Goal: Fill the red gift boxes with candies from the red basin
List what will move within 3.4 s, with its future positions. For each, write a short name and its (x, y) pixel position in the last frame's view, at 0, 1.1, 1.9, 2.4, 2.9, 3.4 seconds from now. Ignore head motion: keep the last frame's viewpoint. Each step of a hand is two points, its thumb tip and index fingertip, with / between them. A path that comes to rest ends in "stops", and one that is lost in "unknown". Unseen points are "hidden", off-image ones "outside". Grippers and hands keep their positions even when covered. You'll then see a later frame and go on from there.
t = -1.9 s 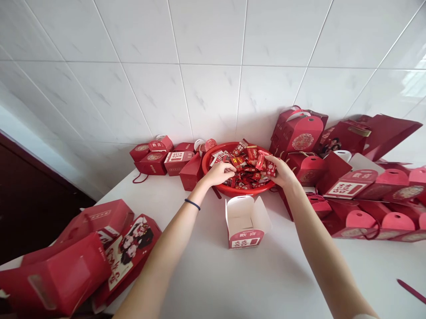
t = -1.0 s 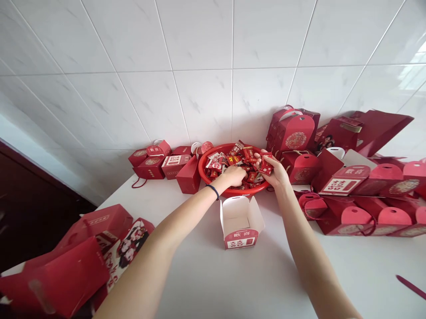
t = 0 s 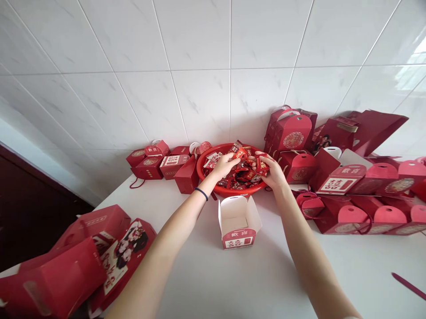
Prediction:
handful of red wrapped candies: (262, 165) (242, 194) (225, 219) (225, 219) hidden hidden
left hand: (241, 159)/(241, 161) (220, 194)/(228, 196) (218, 196)/(224, 196) (215, 211)/(225, 202) (222, 207)/(239, 191) (233, 217)/(237, 213)
right hand: (257, 157)/(256, 153) (226, 190)/(223, 193) (233, 188)/(230, 188) (240, 235)/(237, 215) (239, 225)/(239, 226) (244, 221)/(248, 209)

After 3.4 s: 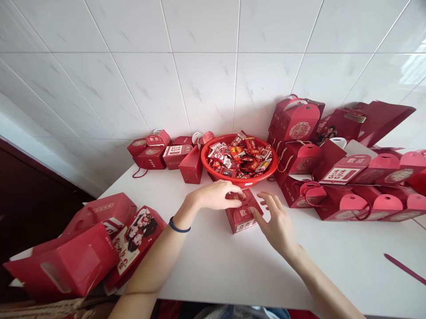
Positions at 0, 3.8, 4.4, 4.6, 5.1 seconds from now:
red gift box with white label: (177, 153) hidden (238, 208) (237, 203) (234, 206)
right hand: (252, 207)/(255, 196) (264, 200)/(261, 187) (249, 214)/(249, 208) (250, 207)/(252, 206) (249, 213)/(240, 187)

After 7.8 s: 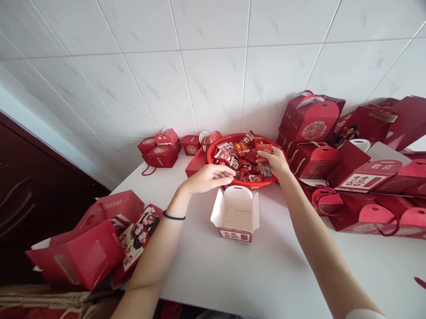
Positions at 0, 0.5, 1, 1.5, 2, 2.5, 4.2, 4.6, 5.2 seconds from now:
handful of red and white wrapped candies: (263, 152) (255, 171) (255, 169) (258, 154) (265, 147) (268, 147) (278, 148) (281, 145) (274, 141)
left hand: (233, 182)/(236, 177) (245, 173)/(250, 173) (246, 174)/(249, 174) (249, 159)/(250, 162) (234, 152)/(238, 152) (235, 160)/(241, 155) (256, 148)/(263, 152) (254, 159)/(259, 158) (223, 135)/(233, 137)
right hand: (254, 150)/(259, 150) (250, 181)/(254, 176) (247, 181)/(250, 178) (249, 158)/(251, 159) (254, 152)/(257, 152) (256, 150)/(259, 150) (271, 143)/(274, 143) (272, 142)/(276, 144) (268, 142)/(272, 142)

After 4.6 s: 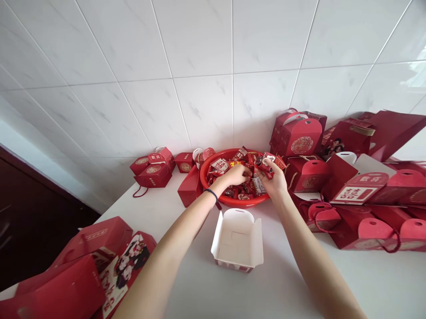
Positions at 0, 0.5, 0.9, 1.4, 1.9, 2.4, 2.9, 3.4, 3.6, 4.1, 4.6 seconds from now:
red gift box with white label: (237, 243) (237, 243) (237, 243) (237, 243) (237, 243) (256, 305) (246, 254) (244, 249) (243, 251) (246, 250) (253, 254)
handful of red and white wrapped candies: (272, 164) (260, 164) (247, 186) (255, 194) (284, 243) (288, 292) (251, 230) (234, 264) (234, 264) (234, 264) hidden
small red wrapped candy: hidden hidden hidden hidden (243, 225) outside hidden hidden hidden hidden hidden
left hand: (248, 176)/(253, 174) (212, 159)/(222, 160) (224, 185)/(225, 186) (242, 223)/(245, 231) (251, 228)/(246, 225) (232, 258)/(242, 268) (233, 222)/(242, 225) (227, 221)/(238, 222) (225, 221)/(237, 223) (238, 243)/(246, 226) (249, 266)/(239, 256)
right hand: (264, 159)/(268, 160) (257, 163)/(262, 162) (244, 187)/(242, 182) (250, 199)/(251, 197) (282, 250)/(271, 238) (281, 299)/(265, 294) (242, 232)/(245, 228) (236, 224)/(236, 218) (244, 231)/(241, 226) (256, 249)/(255, 220) (251, 239)/(251, 225)

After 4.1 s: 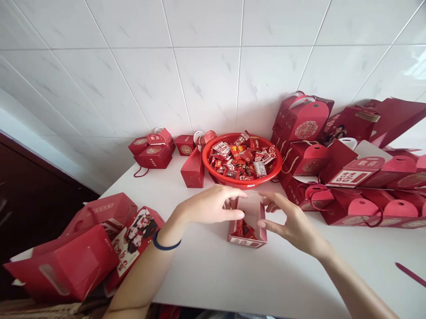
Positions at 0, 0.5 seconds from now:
left hand: (242, 214)/(248, 201) (251, 233)/(242, 226)
right hand: (258, 220)/(257, 196) (253, 212)/(252, 202)

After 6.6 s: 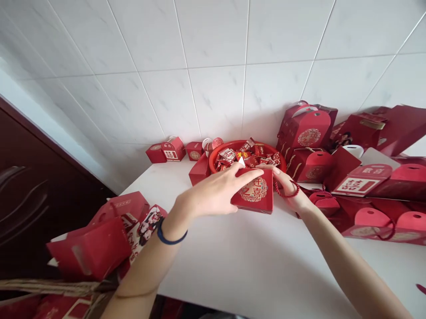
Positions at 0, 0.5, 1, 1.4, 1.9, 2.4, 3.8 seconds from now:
red gift box with gold emblem and cord handle: (254, 190) (243, 215) (234, 228) (245, 236) (250, 229) (246, 215) (243, 215)
left hand: (234, 204)/(261, 173) (252, 211)/(251, 183) (230, 217)/(235, 210) (234, 245)/(244, 208) (238, 234)/(244, 199) (238, 220)/(241, 191) (252, 167)/(253, 160)
right hand: (271, 168)/(255, 169) (253, 221)/(240, 188) (256, 230)/(244, 215) (249, 210)/(254, 216) (266, 250)/(246, 207) (262, 233)/(251, 194) (268, 152)/(270, 152)

